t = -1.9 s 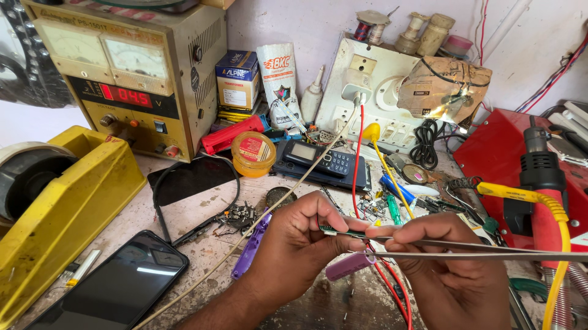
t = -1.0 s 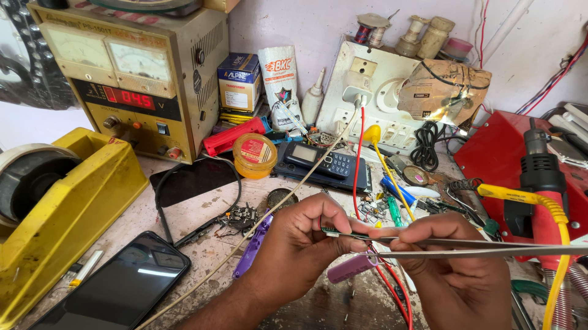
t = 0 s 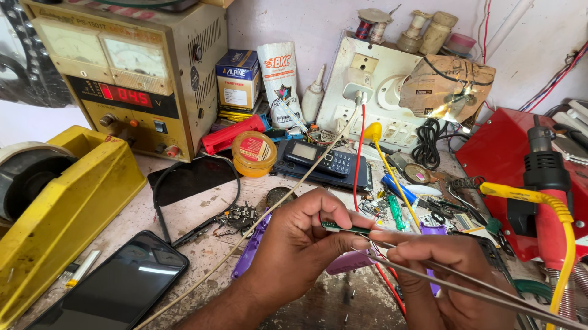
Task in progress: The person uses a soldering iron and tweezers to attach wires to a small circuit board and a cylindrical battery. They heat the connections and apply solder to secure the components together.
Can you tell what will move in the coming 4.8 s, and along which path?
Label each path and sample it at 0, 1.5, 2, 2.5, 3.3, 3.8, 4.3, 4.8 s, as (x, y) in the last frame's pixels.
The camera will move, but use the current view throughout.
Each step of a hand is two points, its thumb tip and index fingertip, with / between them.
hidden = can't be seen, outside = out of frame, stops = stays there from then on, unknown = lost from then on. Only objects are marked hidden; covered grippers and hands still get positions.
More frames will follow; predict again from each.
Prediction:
long metal tweezers: (473, 288) (465, 288) (473, 286) (463, 294) (462, 296) (457, 296) (446, 298) (446, 299)
right hand: (401, 261)/(408, 257) (402, 259)/(403, 258) (405, 258)/(410, 253) (402, 284)/(401, 263) (399, 261)/(401, 254) (402, 259)/(402, 257) (406, 275)/(394, 265) (432, 279)/(407, 257)

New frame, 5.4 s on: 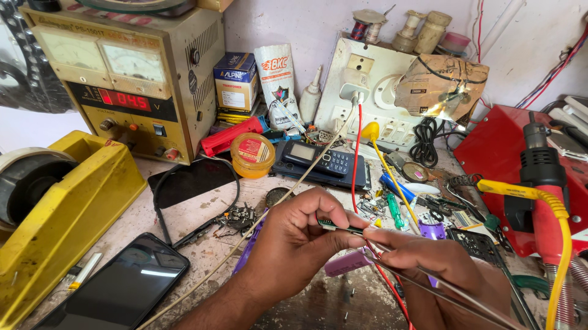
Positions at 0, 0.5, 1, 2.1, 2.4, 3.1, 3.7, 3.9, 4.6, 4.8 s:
small green circuit board: (341, 226) (341, 227) (342, 229) (343, 220) (346, 216) (348, 211) (347, 214) (347, 214) (351, 221) (343, 213)
long metal tweezers: (447, 292) (435, 294) (439, 294) (491, 271) (498, 259) (506, 302) (481, 313) (497, 313) (521, 230) (477, 193)
red test lead wires: (390, 284) (390, 284) (391, 285) (398, 289) (404, 289) (403, 292) (403, 300) (401, 296) (406, 295) (406, 298)
left hand: (352, 237)/(344, 226) (352, 237)/(344, 225) (353, 240)/(345, 228) (350, 231)/(344, 219) (352, 229)/(346, 210) (359, 233)/(364, 187) (356, 236)/(363, 193) (356, 236)/(363, 195) (364, 241)/(361, 212) (353, 234)/(355, 214)
right hand: (406, 264)/(401, 252) (431, 275)/(402, 258) (421, 286)/(402, 266) (398, 251)/(402, 244) (408, 241)/(413, 233) (399, 250)/(410, 231) (385, 258)/(408, 242) (392, 252)/(414, 236) (421, 233)/(438, 218) (417, 214)/(421, 211)

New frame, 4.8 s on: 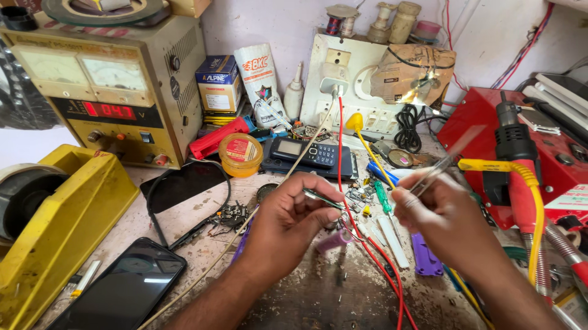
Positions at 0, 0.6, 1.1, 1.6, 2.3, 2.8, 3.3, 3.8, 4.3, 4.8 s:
small green circuit board: (323, 198) (318, 194) (318, 194) (318, 195) (329, 206) stops
long metal tweezers: (441, 167) (399, 184) (398, 185) (396, 183) hidden hidden hidden hidden hidden hidden
red test lead wires: (386, 270) (388, 270) (387, 270) (388, 270) (387, 269) (385, 272) (386, 272) (384, 273) (400, 300) (382, 271)
left hand: (335, 216)/(335, 198) (325, 212)/(326, 182) (326, 212)/(326, 184) (328, 213)/(328, 186) (337, 224)/(341, 207) stops
right hand: (394, 193)/(399, 190) (398, 226)/(405, 208) (412, 219)/(404, 216) (376, 245)/(375, 228) (371, 229)/(370, 192) (373, 216)/(375, 209) (366, 226)/(366, 209) (362, 229)/(363, 215) (359, 231)/(359, 217) (363, 228)/(360, 215)

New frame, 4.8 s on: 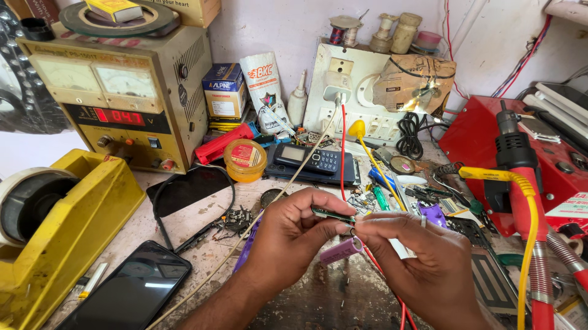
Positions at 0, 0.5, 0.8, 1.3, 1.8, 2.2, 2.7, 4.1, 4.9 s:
red test lead wires: (386, 279) (387, 279) (388, 281) (405, 312) (406, 314) (406, 315) (408, 318) (390, 277) (410, 317)

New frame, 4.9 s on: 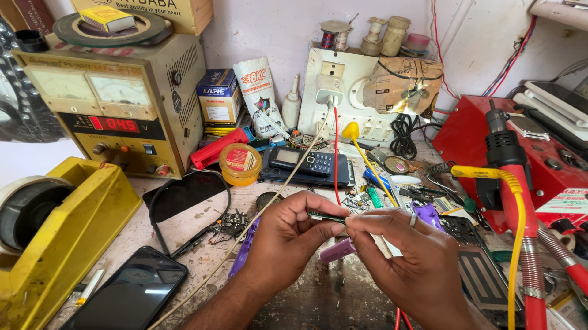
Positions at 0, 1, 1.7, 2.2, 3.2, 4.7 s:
red test lead wires: (401, 314) (402, 313) (401, 314) (401, 314) (400, 310) (390, 289)

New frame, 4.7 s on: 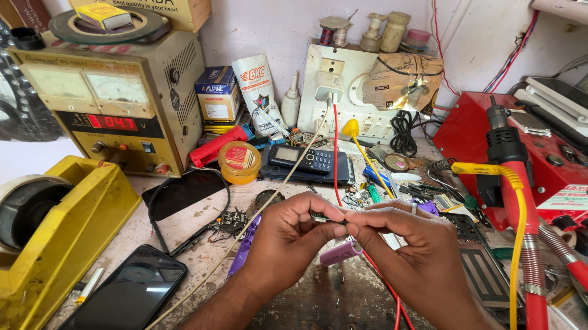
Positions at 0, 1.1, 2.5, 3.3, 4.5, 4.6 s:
red test lead wires: (390, 287) (396, 299) (394, 291) (389, 282) stops
right hand: (356, 232)/(351, 217) (355, 233)/(351, 217) (355, 237)/(351, 228) stops

